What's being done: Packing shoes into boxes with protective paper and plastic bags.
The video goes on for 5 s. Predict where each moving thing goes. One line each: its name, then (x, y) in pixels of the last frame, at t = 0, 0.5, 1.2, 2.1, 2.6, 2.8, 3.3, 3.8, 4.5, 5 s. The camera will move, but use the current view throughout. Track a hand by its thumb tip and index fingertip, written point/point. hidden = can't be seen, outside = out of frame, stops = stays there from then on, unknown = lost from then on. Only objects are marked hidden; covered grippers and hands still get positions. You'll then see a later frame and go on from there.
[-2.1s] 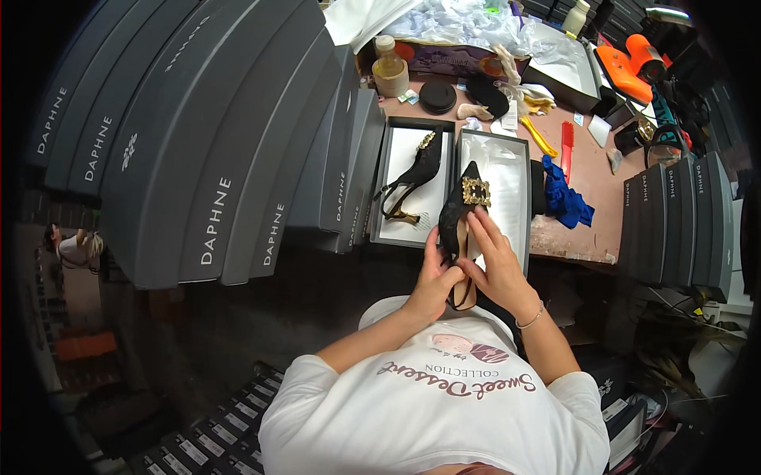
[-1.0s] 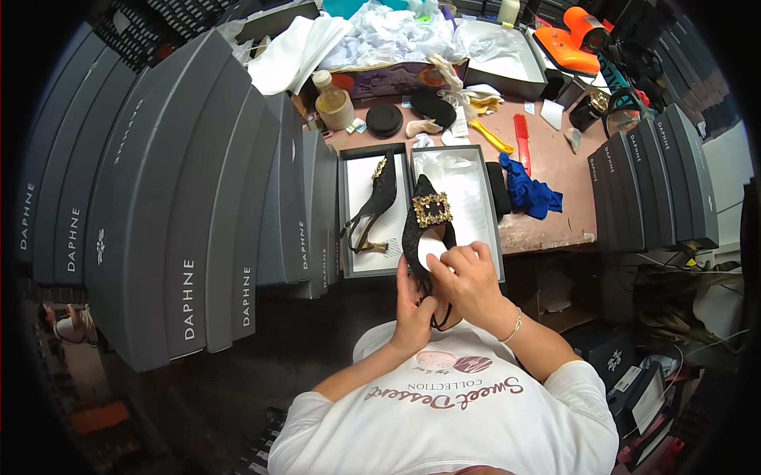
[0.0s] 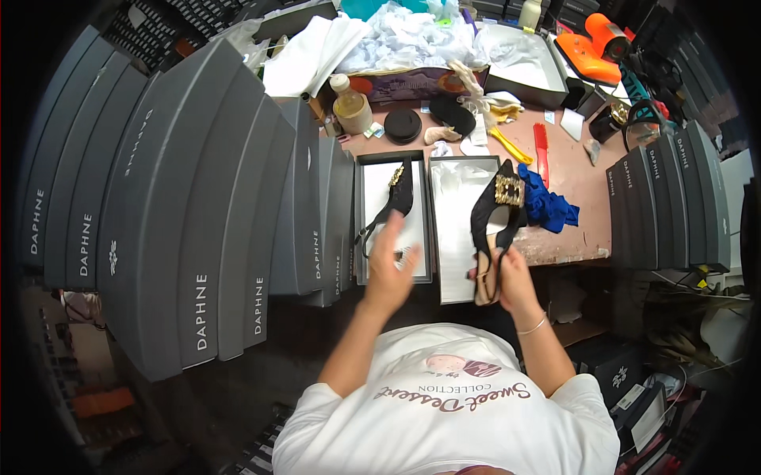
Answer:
black slingback shoe with gold buckle: (496, 226) (561, 188) (567, 188) stops
black slingback shoe with gold buckle: (394, 202) (404, 207) (389, 247) (389, 247) (389, 247) (389, 247) (389, 247) (376, 210) (381, 244) (375, 238)
white foam toe insert: (540, 200) (563, 183) stops
white foam toe insert: hidden hidden hidden (460, 197) (460, 197) (456, 197) (517, 183) (420, 239) (383, 248) (374, 235)
ribbed translucent liner paper: (460, 228) (460, 228) (494, 225) (528, 229) stops
white fabric shoe bag: hidden hidden (469, 264) (412, 186) (373, 190) (390, 178) (410, 166) stops
left hand: (419, 250)/(396, 216) (385, 218)/(390, 211) (432, 240)/(428, 214) (397, 162)/(399, 154) (371, 166)/(379, 153) (381, 157)/(389, 142) (371, 186)/(356, 165) (379, 216)/(386, 220) (402, 282)/(391, 255) (382, 264)/(362, 244)
right hand: (493, 250)/(485, 247) (570, 202)/(569, 194) (539, 205)/(533, 194) (508, 222)/(514, 182) (456, 241)/(457, 230) (460, 208)/(459, 198) (516, 195)/(518, 172) (432, 236)/(427, 218) (400, 251)/(393, 235) (457, 260)/(453, 225)

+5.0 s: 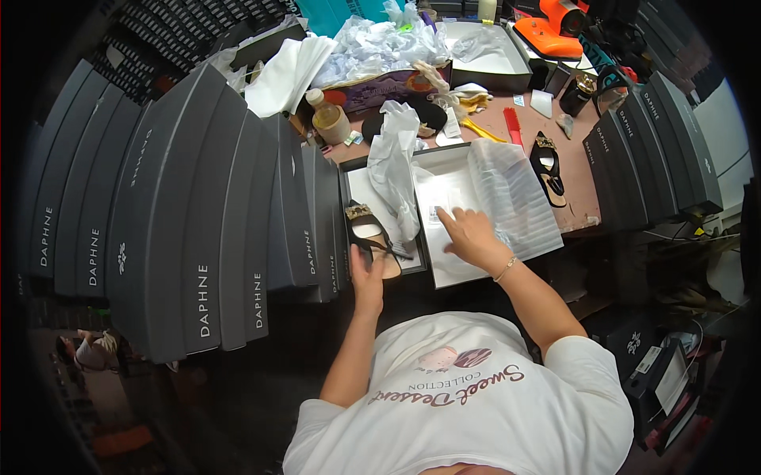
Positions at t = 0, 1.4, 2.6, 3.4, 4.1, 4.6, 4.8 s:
black slingback shoe with gold buckle: (370, 235) (381, 267) stops
ribbed translucent liner paper: (509, 202) (499, 200) (517, 214) (493, 215) (466, 208) (453, 201) (439, 213)
white fabric shoe bag: (453, 223) (359, 165) (379, 163) stops
left hand: (378, 258)/(358, 242) (371, 180)/(359, 175) (395, 180)/(367, 158) (402, 199)/(406, 189) (436, 210)/(424, 189) (390, 184)/(384, 172) (406, 206)/(378, 173)
right hand: (450, 246)/(442, 213) (482, 183)/(472, 179) (457, 208)/(452, 188) (446, 237)/(445, 212) (480, 201)/(472, 192) (500, 161)/(463, 159) (398, 246)/(388, 211)

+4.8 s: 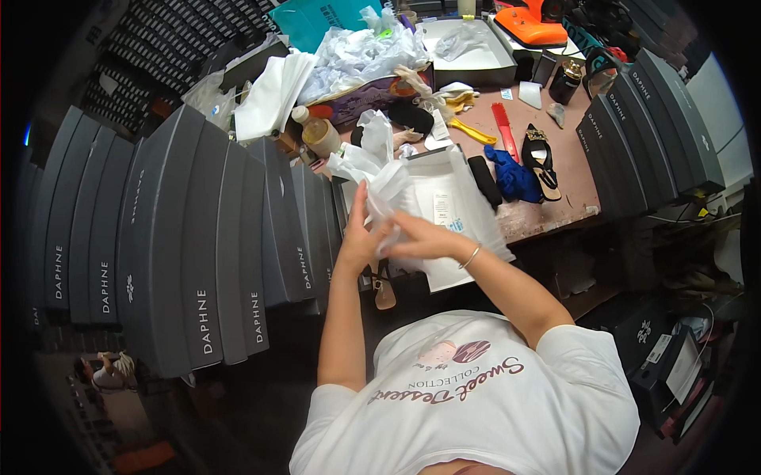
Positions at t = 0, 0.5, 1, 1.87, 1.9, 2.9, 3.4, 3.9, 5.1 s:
black slingback shoe with gold buckle: (378, 278) (378, 278) (378, 278) (378, 278) (378, 278) (378, 278) (378, 278) (360, 244) (358, 246)
open grey shoebox with white interior: (441, 218) (441, 218) (441, 218) (441, 218) (441, 218) (452, 217) (452, 209) (448, 206) (452, 198)
ribbed translucent liner paper: (428, 220) (411, 227) (474, 217) (453, 220) (455, 218) (459, 215) (457, 210) (450, 209) (454, 201)
left hand: (393, 217)/(365, 185) (345, 208)/(338, 189) (432, 242)/(431, 218) (384, 241)/(387, 217) (378, 238)/(381, 217) (420, 223)/(446, 213) (439, 224)/(406, 210) (394, 267)/(383, 249) (393, 278)/(386, 261)
right hand: (390, 256)/(379, 222) (452, 264)/(431, 235) (505, 217)/(508, 174) (442, 244)/(438, 216) (445, 242)/(440, 215) (480, 209)/(492, 197) (482, 199)/(490, 193) (421, 228)/(417, 206) (372, 25)/(379, 15)

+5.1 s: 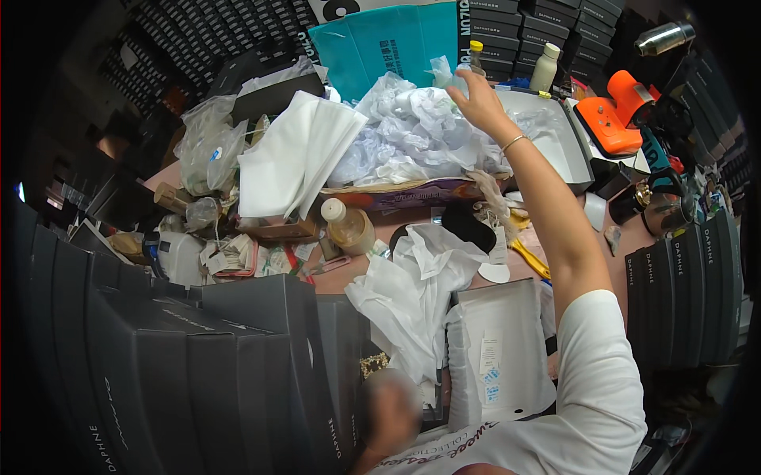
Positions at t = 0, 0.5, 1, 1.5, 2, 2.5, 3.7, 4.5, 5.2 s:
thin white tissue sheet: hidden hidden (434, 125) (440, 70) (417, 402) (440, 404) (489, 430) (534, 412) (535, 440)
left hand: (412, 405)/(407, 388) (411, 407)/(406, 391) (413, 409)/(407, 392) (416, 399)/(408, 383) (421, 376)/(441, 355) (393, 392)/(405, 365) (442, 421)/(445, 415) (447, 403)/(449, 396) (504, 425)/(500, 414)
right hand: (447, 90)/(456, 76) (441, 138)/(445, 138) (414, 122)/(414, 121) (448, 60)/(443, 62) (458, 437)/(440, 434) (571, 431)/(572, 432) (529, 441)/(542, 428) (617, 385)/(614, 384) (607, 416)/(603, 419)

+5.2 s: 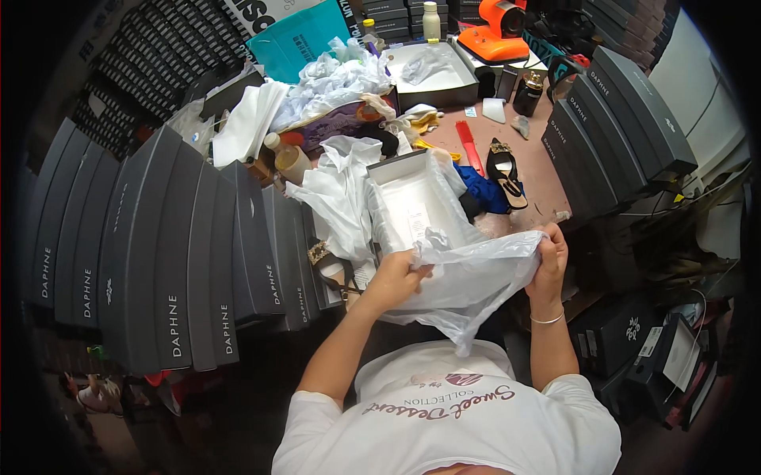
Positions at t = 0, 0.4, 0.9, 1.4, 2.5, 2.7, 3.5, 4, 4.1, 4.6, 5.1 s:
thin white tissue sheet: (472, 281) (543, 229) (547, 262) (531, 256) (435, 319) (439, 320) (443, 316) (410, 317) (420, 321) (433, 324) (437, 260)
thin translucent tissue sheet: hidden (395, 252) (427, 222) (422, 227) stops
left hand: (433, 269)/(430, 265) (335, 223)/(335, 213) (434, 263)/(422, 242) (453, 255)/(444, 222) (343, 340)/(337, 324) (346, 351)/(345, 338) (351, 327)/(353, 324) (329, 322)/(346, 298) (326, 327)/(342, 295) (314, 338)/(319, 318) (349, 266)/(329, 264)
right hand: (540, 236)/(539, 244) (600, 233)/(593, 226) (590, 248)/(591, 260) (547, 277)/(552, 278) (544, 268)/(539, 262) (541, 269)/(534, 260) (560, 284)/(552, 285) (474, 318)/(476, 307) (522, 317)/(523, 308) (478, 311)/(472, 306) (468, 274)/(463, 266)

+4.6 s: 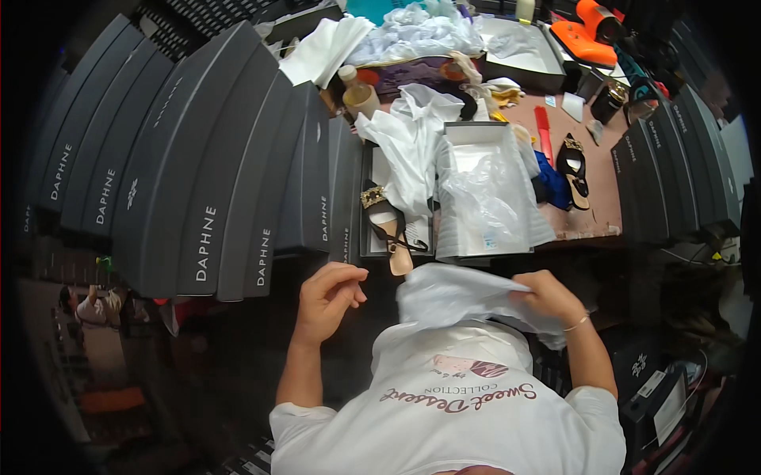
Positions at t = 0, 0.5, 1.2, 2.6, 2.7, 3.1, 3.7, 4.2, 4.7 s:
black slingback shoe with gold buckle: (384, 221) (385, 220) (419, 331) (438, 320) (439, 321) (439, 320) (424, 332) stops
white foam toe insert: (383, 217) (384, 217) hidden (443, 318) (445, 319) (446, 317) hidden hidden hidden
thin white tissue sheet: (472, 300) (496, 235) (416, 266) (424, 281) (425, 282) (426, 285) (457, 299) stops
left hand: (352, 290)/(364, 269) (396, 221)/(373, 214) (400, 298)/(434, 306) (434, 308)/(439, 290) (434, 311)/(439, 294) (433, 308)/(436, 289) (427, 312)/(429, 277) (421, 334)/(429, 280) (429, 314)/(437, 281)
right hand: (519, 298)/(514, 291) (523, 257)/(520, 249) (440, 280)/(433, 267) (476, 265)/(465, 263) (477, 265)/(467, 264) (474, 268)/(462, 255) (448, 324)/(449, 321) (450, 333)/(452, 328) (450, 327)/(454, 320)

